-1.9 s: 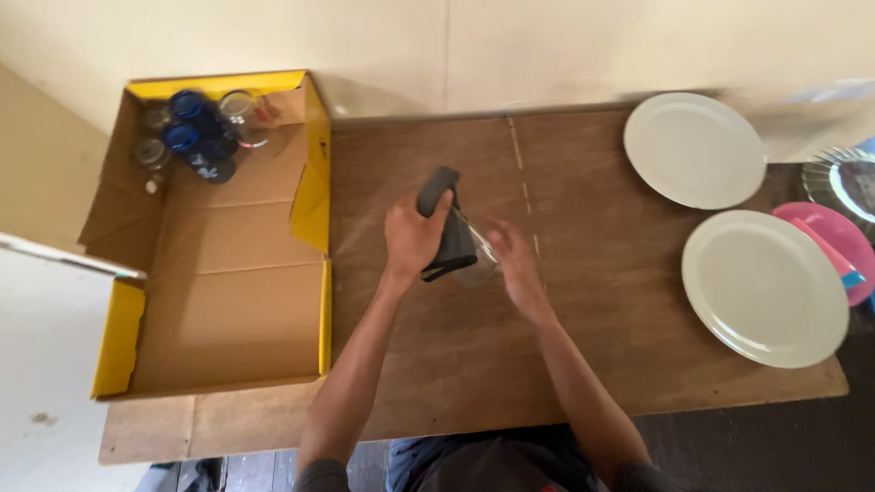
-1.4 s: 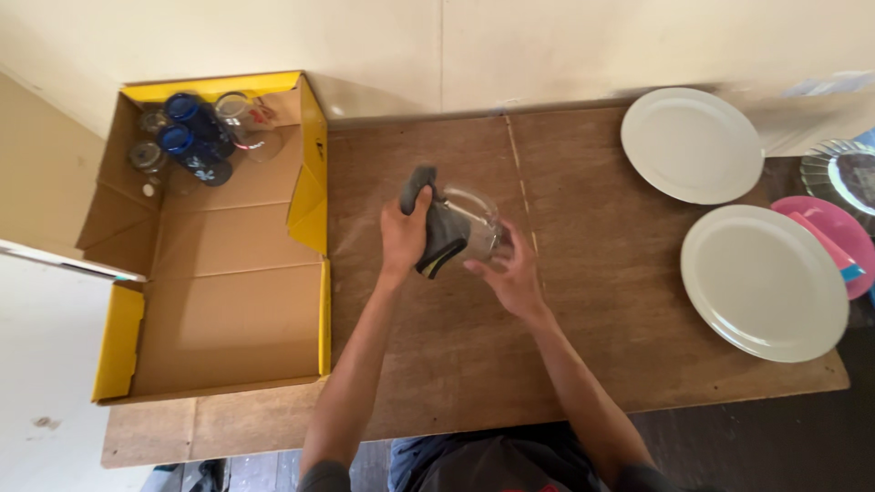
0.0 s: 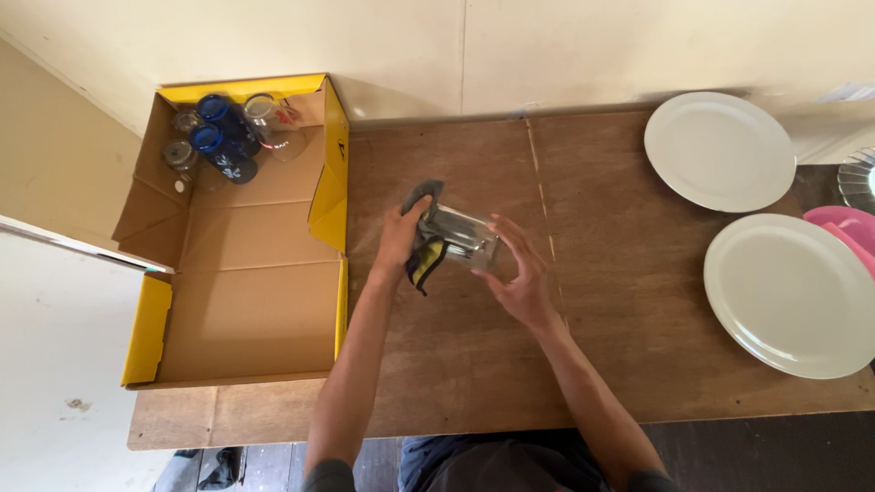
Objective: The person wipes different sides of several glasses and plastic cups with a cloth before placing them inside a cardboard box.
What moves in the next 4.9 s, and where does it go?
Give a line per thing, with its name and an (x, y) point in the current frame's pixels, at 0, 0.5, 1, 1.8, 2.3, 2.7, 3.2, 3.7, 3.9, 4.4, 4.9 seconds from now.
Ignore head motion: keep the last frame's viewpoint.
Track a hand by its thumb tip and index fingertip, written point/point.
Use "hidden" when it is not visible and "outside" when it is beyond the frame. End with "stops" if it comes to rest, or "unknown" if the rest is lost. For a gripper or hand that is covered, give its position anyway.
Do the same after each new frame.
dark gray cloth: (424, 235) (447, 238) (438, 231) (443, 240) (422, 233) (443, 246) (460, 235) (459, 246) (467, 254) (464, 243) (458, 246)
clear glass mug: (461, 234) (481, 249) (472, 236) (480, 253) (463, 233) (481, 253) (470, 273) (494, 252) (501, 243) (497, 253) (488, 245)
left hand: (427, 198)/(435, 212) (449, 216)/(445, 234) (435, 200)/(429, 215) (441, 221)/(442, 231) (408, 205)/(418, 214) (442, 229)/(443, 233) (459, 207)/(454, 225) (458, 231)/(459, 217) (460, 254)/(445, 215) (461, 222)/(462, 231) (453, 232)/(451, 227)
right hand: (469, 271)/(492, 223) (520, 239)/(483, 264) (477, 272)/(489, 243) (510, 235)/(474, 263) (475, 263)/(486, 236) (511, 239)/(473, 259) (488, 246)/(467, 247) (517, 225)/(482, 228) (534, 216)/(486, 215) (517, 230)/(482, 229) (518, 221)/(474, 221)

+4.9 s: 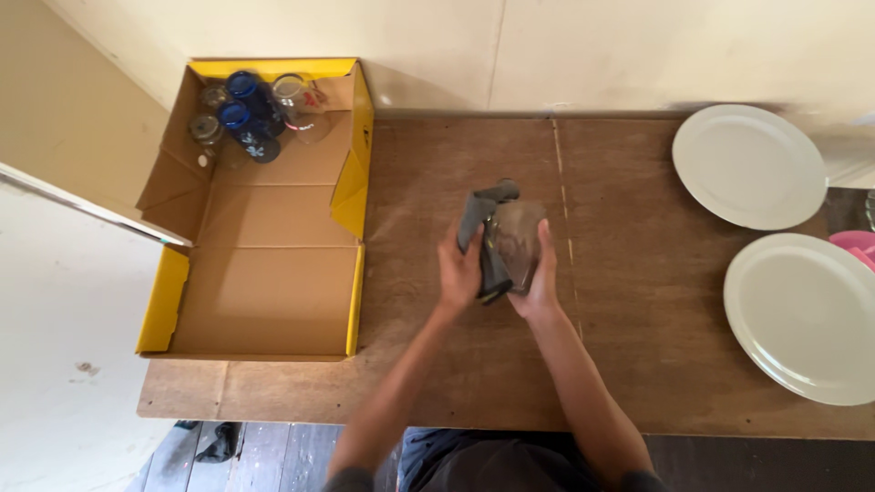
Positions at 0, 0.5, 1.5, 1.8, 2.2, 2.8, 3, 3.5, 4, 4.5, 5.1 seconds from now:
dark gray cloth: (484, 242) (464, 259) (274, 244) (211, 194) (240, 171) (247, 166) (245, 167) (244, 165) (240, 163) (242, 166) (252, 178)
clear glass mug: (515, 243) (508, 215) (312, 180) (259, 146) (285, 141) (294, 145) (291, 144) (285, 139) (280, 137) (278, 137) (285, 137)
left hand: (481, 227)/(479, 223) (458, 260)/(450, 232) (303, 222)/(228, 196) (238, 169)/(171, 138) (262, 154)/(217, 125) (268, 154)/(223, 126) (265, 153)/(222, 127) (261, 155)/(218, 135) (254, 151)/(211, 133) (257, 155)/(216, 142) (232, 143)/(221, 150)
right hand: (548, 221)/(502, 219) (543, 202)/(497, 191) (326, 163)/(297, 177) (272, 154)/(279, 130) (265, 155)/(241, 106) (278, 152)/(259, 112) (278, 151)/(256, 109) (270, 146)/(249, 103) (262, 145)/(251, 104) (260, 143)/(252, 101) (261, 127)/(260, 96)

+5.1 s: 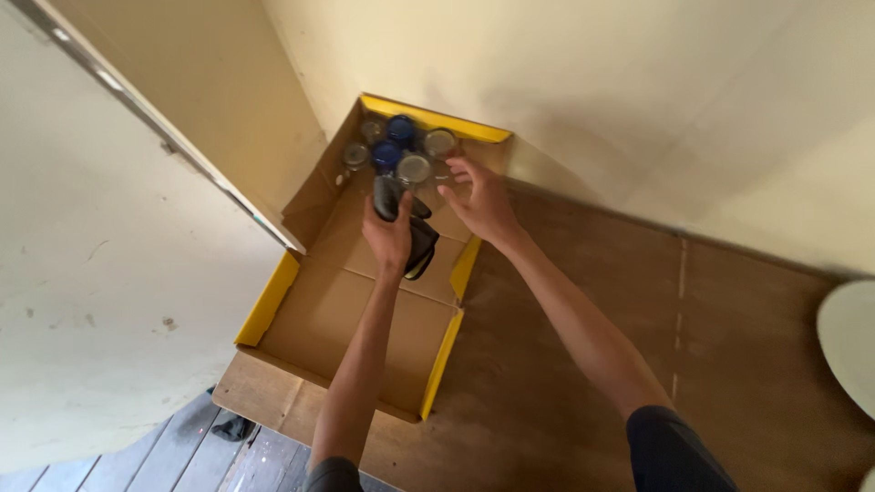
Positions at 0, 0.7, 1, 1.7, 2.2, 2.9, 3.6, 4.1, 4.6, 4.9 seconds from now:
dark gray cloth: (409, 227) (578, 314) (603, 337) (608, 341) (609, 340) (703, 355) outside outside outside outside
left hand: (407, 193)/(392, 193) (573, 276)/(572, 290) (592, 302)/(578, 330) (601, 312)/(590, 328) (604, 313)/(589, 321) (718, 321)/(691, 325) outside outside outside outside
right hand: (440, 190)/(449, 162) (625, 305)/(624, 297) (636, 332)/(632, 325) (635, 333)/(635, 330) (635, 334)/(637, 330) outside/(839, 374) outside outside outside outside

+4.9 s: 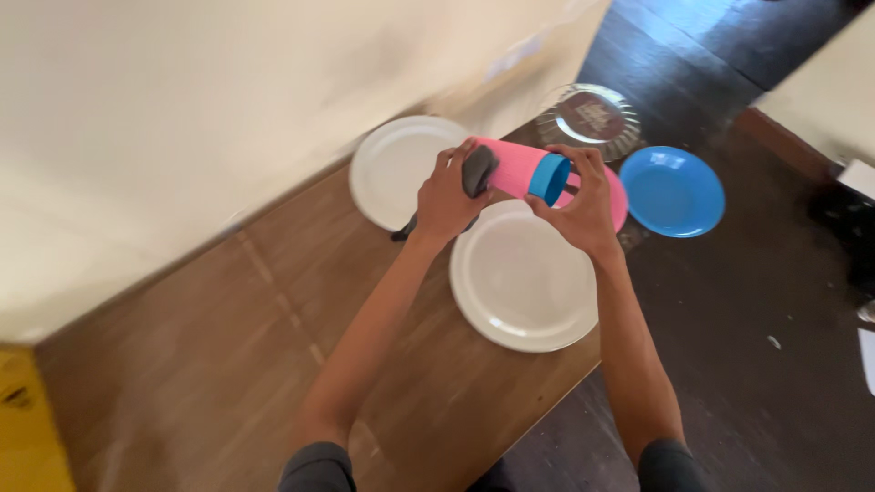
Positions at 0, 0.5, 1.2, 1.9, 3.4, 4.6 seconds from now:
dark gray cloth: (473, 175) (403, 270) (326, 317) (360, 286) (172, 477) outside
blue plastic cup: (548, 178) (435, 251) (325, 296) (359, 236) (210, 416) (173, 454)
pink plastic cup: (510, 167) (409, 268) (316, 329) (365, 266) (262, 406) (262, 406)
left hand: (492, 191)/(471, 138) (428, 277)/(400, 252) (355, 311)/(323, 286) (389, 272)/(362, 258) (179, 491)/(148, 447) outside
right hand: (529, 197)/(550, 147) (426, 275)/(429, 218) (324, 315)/(320, 261) (362, 245)/(374, 185) (218, 368)/(223, 371) (185, 421)/(184, 434)

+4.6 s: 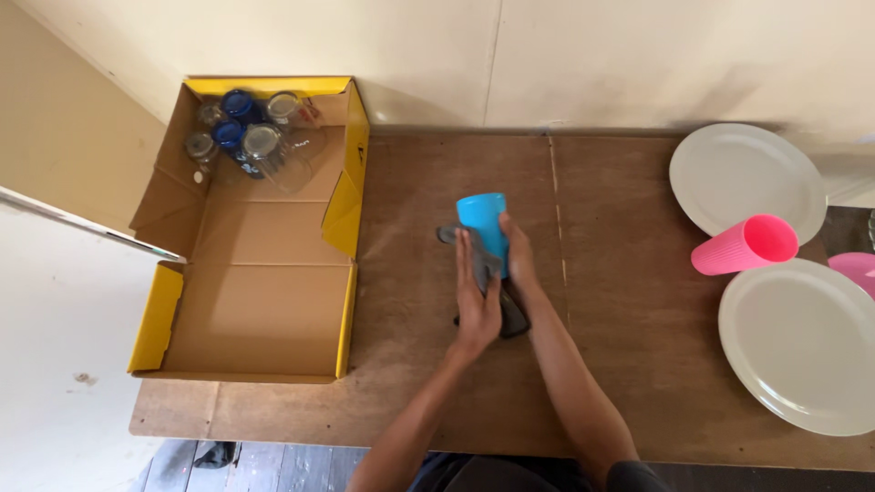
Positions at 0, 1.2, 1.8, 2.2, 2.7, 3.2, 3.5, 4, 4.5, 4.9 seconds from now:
dark gray cloth: (489, 275) (489, 281) (483, 240) (489, 277) (466, 234) (494, 277) (488, 269) (479, 246) (488, 284) (464, 233)
blue plastic cup: (485, 230) (487, 232) (499, 234) (494, 221) (489, 259) (501, 227) (487, 232) (498, 258) (494, 226) (487, 255)
left hand: (495, 270)/(462, 233) (489, 271)/(459, 236) (482, 216)/(464, 190) (493, 268)/(467, 233) (459, 208)/(449, 184) (497, 267)/(472, 232) (492, 257)/(461, 225) (487, 224)/(461, 194) (488, 274)/(468, 240) (460, 211)/(457, 189)
right hand: (505, 216)/(482, 225) (504, 219)/(500, 211) (505, 233)/(491, 230) (509, 212)/(509, 205) (503, 239)/(483, 239) (515, 212)/(494, 218) (500, 220)/(491, 216) (502, 246)/(487, 236) (503, 213)/(493, 213) (499, 237)/(484, 228)

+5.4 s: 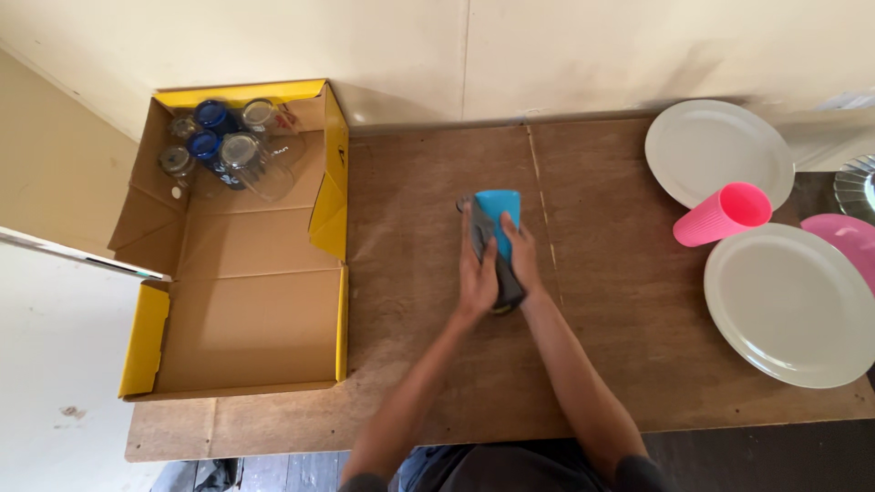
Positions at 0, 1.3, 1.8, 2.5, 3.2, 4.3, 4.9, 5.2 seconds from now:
dark gray cloth: (492, 256) (498, 270) (474, 239) (495, 270) (457, 226) (458, 225) (491, 272) (465, 242)
blue plastic cup: (499, 224) (506, 217) (492, 235) (496, 214) (482, 258) (481, 257) (495, 213) (483, 243)
left hand: (491, 238)/(465, 207) (502, 257)/(477, 225) (471, 220)/(448, 195) (494, 258)/(472, 226) (451, 205)/(457, 197) (452, 202)/(440, 180) (494, 260)/(468, 229) (462, 226)/(436, 198)
right hand: (507, 216)/(491, 217) (516, 206)/(502, 208) (505, 228)/(489, 227) (507, 204)/(496, 202) (496, 240)/(473, 239) (491, 240)/(469, 238) (510, 203)/(507, 201) (497, 233)/(478, 238)

